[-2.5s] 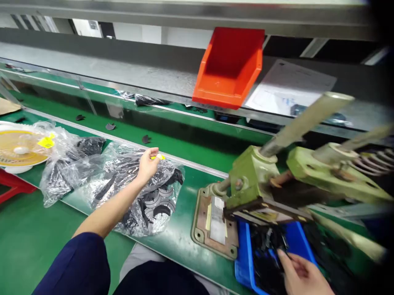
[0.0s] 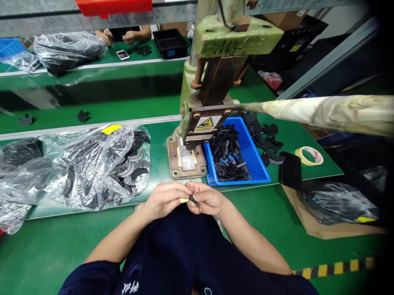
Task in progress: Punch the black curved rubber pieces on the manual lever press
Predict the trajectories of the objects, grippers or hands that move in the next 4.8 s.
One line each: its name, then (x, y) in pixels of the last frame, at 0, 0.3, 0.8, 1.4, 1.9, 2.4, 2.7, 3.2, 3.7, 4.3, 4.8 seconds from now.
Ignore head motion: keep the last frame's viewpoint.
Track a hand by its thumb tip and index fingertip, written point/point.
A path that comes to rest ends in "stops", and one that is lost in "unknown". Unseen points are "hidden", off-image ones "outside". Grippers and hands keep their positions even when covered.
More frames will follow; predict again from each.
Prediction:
tape-wrapped press lever: (323, 112) (323, 112) (323, 112) (323, 112) outside (250, 159) (246, 159) (250, 160) (254, 160) stops
small black strip: (193, 199) (188, 191) (187, 188) (179, 154) (186, 149) (185, 151) hidden hidden hidden hidden hidden
black curved rubber piece: hidden hidden hidden hidden hidden hidden (142, 168) (142, 167) (177, 151) (178, 155) (177, 156)
left hand: (186, 201)/(191, 201) (179, 194)/(185, 193) (177, 191)/(182, 190) (177, 155)/(179, 156) (176, 157)/(184, 154) (176, 158)/(185, 155) (139, 173)/(143, 168) (141, 172)/(141, 172) (186, 152)/(174, 154) (185, 154)/(176, 155) (182, 153)/(175, 153)
right hand: (194, 197)/(191, 194) (191, 187)/(191, 186) (189, 184)/(190, 184) (235, 161)/(231, 164) outside (246, 190)/(248, 189) (263, 213)/(250, 193) (254, 200)/(250, 190) (246, 188)/(249, 188) (244, 186)/(251, 189) (237, 189)/(248, 189)

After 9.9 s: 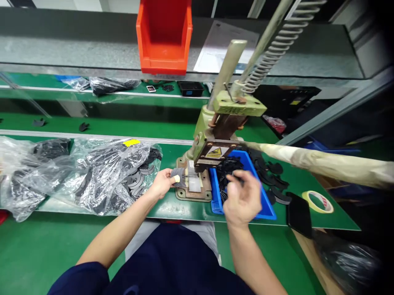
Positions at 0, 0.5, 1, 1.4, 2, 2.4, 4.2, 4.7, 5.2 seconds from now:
black curved rubber piece: (178, 177) (184, 189) (195, 179) (189, 182) (196, 190) (198, 187) (114, 127) stops
small black strip: hidden hidden hidden hidden hidden hidden (232, 181) (200, 203) (198, 202)
left hand: (183, 178)/(177, 175) (188, 190)/(183, 187) (184, 183)/(183, 177) (185, 185)/(187, 185) (190, 194)/(195, 191) (187, 188)/(190, 181) (126, 131)/(122, 127) (199, 203)/(204, 203) (193, 202)/(194, 202)
right hand: (230, 181)/(239, 169) (189, 189)/(188, 187) (197, 182)/(196, 183) (191, 186)/(190, 185) unknown

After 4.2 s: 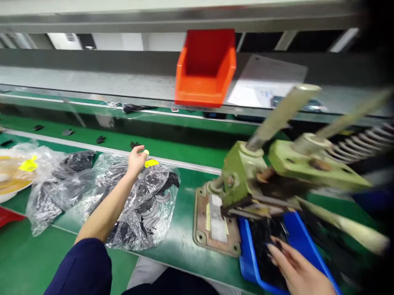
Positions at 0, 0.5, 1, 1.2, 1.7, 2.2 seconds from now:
small black strip: (275, 244) (234, 277) (228, 270) (227, 271) (233, 274) (233, 288)
left hand: (148, 153)/(145, 148) (233, 278)/(241, 281) (223, 270)/(224, 271) (221, 270)/(223, 271) (220, 280)/(229, 281) (222, 283)/(233, 287)
right hand: (265, 248)/(267, 243) (239, 272)/(228, 269) (230, 279)/(227, 269) (231, 280)/(229, 272) (239, 274)/(231, 264) (232, 273)/(225, 272)

